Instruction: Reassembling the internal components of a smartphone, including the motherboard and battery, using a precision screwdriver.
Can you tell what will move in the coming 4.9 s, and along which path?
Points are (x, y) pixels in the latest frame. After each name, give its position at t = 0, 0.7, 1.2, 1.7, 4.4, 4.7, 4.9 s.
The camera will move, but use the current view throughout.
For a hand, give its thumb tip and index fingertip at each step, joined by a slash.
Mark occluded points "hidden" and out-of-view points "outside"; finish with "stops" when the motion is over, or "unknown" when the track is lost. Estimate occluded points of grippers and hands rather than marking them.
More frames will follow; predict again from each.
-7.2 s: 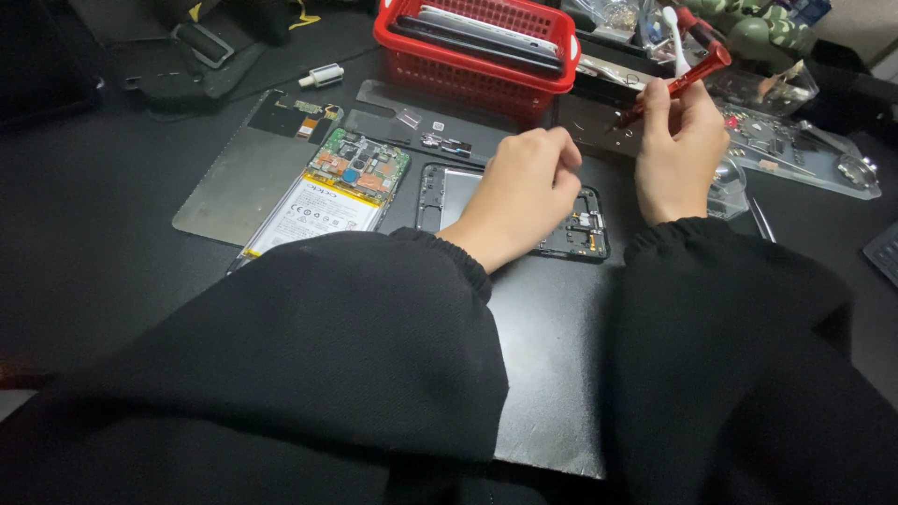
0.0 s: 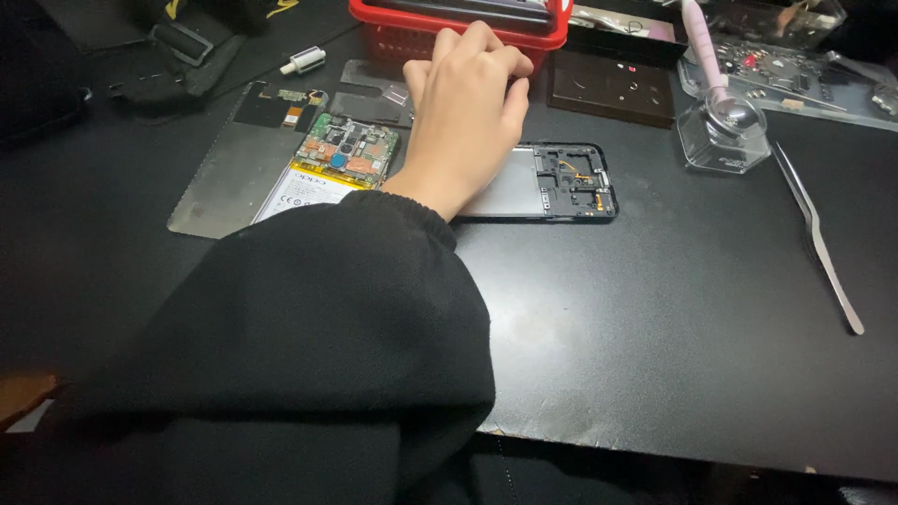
left hand: (520, 80)/(529, 76) (521, 81)/(531, 75) (522, 80)/(532, 75) (607, 63)/(626, 45) unknown

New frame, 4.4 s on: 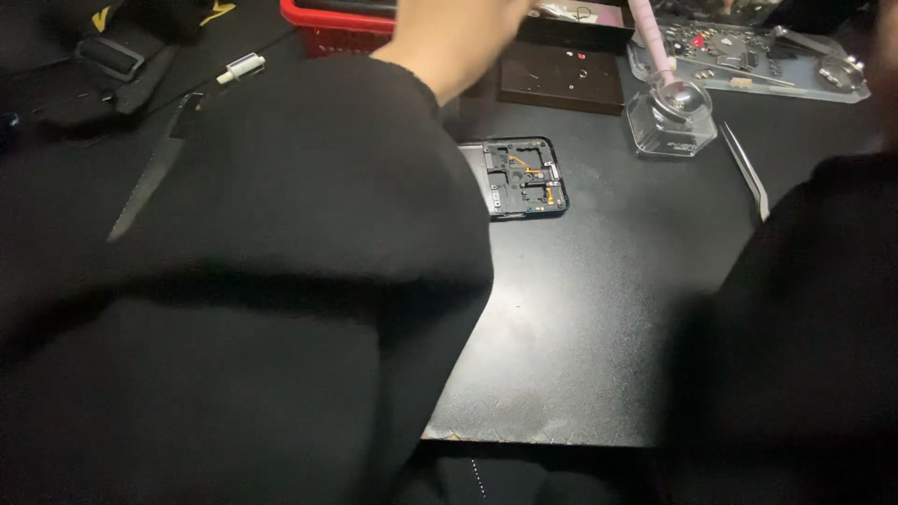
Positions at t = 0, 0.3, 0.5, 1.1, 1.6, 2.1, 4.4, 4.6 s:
red precision screwdriver: hidden hidden (745, 37) (637, 86) (623, 84) (582, 77) (586, 73) (582, 67)

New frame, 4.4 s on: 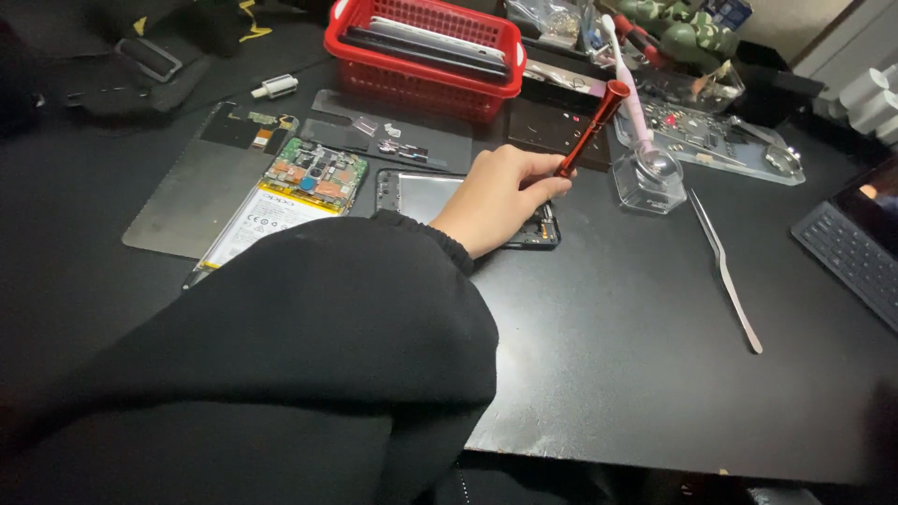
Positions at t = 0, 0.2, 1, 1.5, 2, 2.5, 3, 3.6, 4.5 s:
left hand: (570, 182)/(577, 162) (564, 181)/(575, 168) (565, 186)/(575, 191) (580, 243)/(553, 168) (576, 243)/(554, 183) (566, 255)/(553, 172) stops

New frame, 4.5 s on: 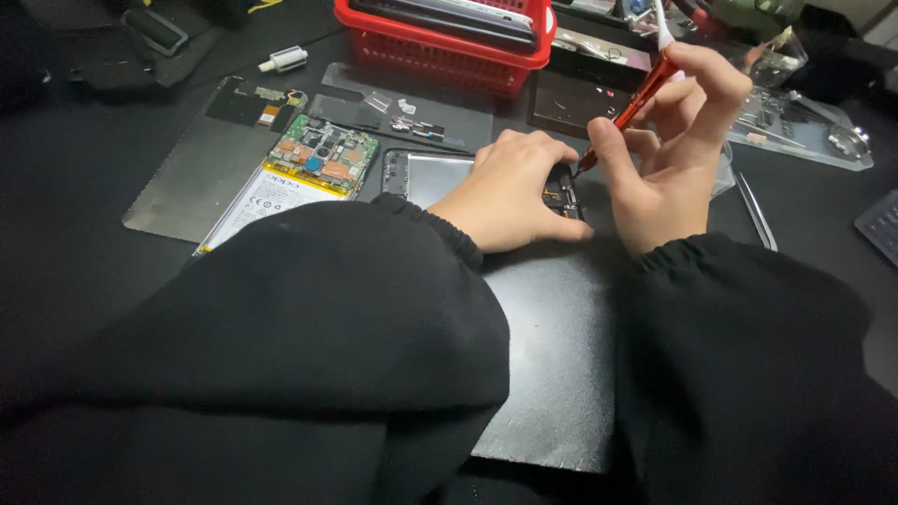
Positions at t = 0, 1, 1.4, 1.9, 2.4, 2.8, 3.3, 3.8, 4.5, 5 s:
red precision screwdriver: (629, 112) (632, 108) (629, 112) (626, 112) (626, 108) (627, 105) (637, 110) (634, 106) (716, 79) (671, 39)
right hand: (598, 115)/(672, 61) (597, 119)/(674, 53) (599, 110)/(671, 62) (615, 116)/(668, 53) (595, 107)/(670, 48) (605, 108)/(672, 42) (628, 116)/(680, 56) (612, 107)/(685, 42) (692, 75)/(705, 61) (663, 30)/(682, 10)

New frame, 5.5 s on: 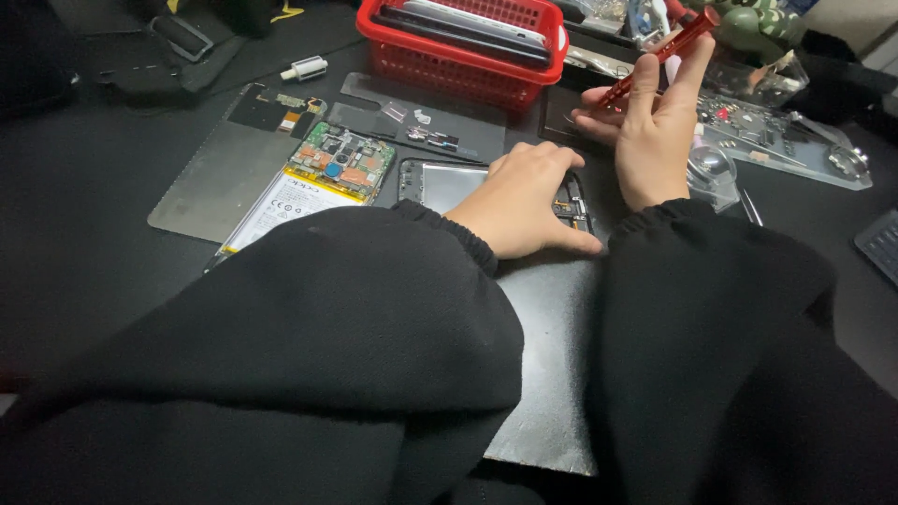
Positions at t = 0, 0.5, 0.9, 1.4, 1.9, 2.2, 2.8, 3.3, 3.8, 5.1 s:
red precision screwdriver: (657, 62) (661, 65) (740, 90) (663, 142) (662, 142) (644, 147) (643, 145) (636, 147) (640, 143) (644, 142)
left hand: (603, 252)/(581, 162) (604, 253)/(580, 161) (599, 241)/(575, 174) (604, 242)/(566, 189) (602, 240)/(562, 194) (603, 243)/(565, 190) (603, 241)/(568, 180) stops
right hand: (645, 58)/(695, 23) (652, 60)/(690, 28) (747, 66)/(742, 90) (652, 133)/(715, 97) (647, 132)/(715, 100) (616, 146)/(694, 106) (614, 147)/(693, 96) (589, 162)/(676, 98) (605, 152)/(684, 94) (630, 157)/(683, 92)

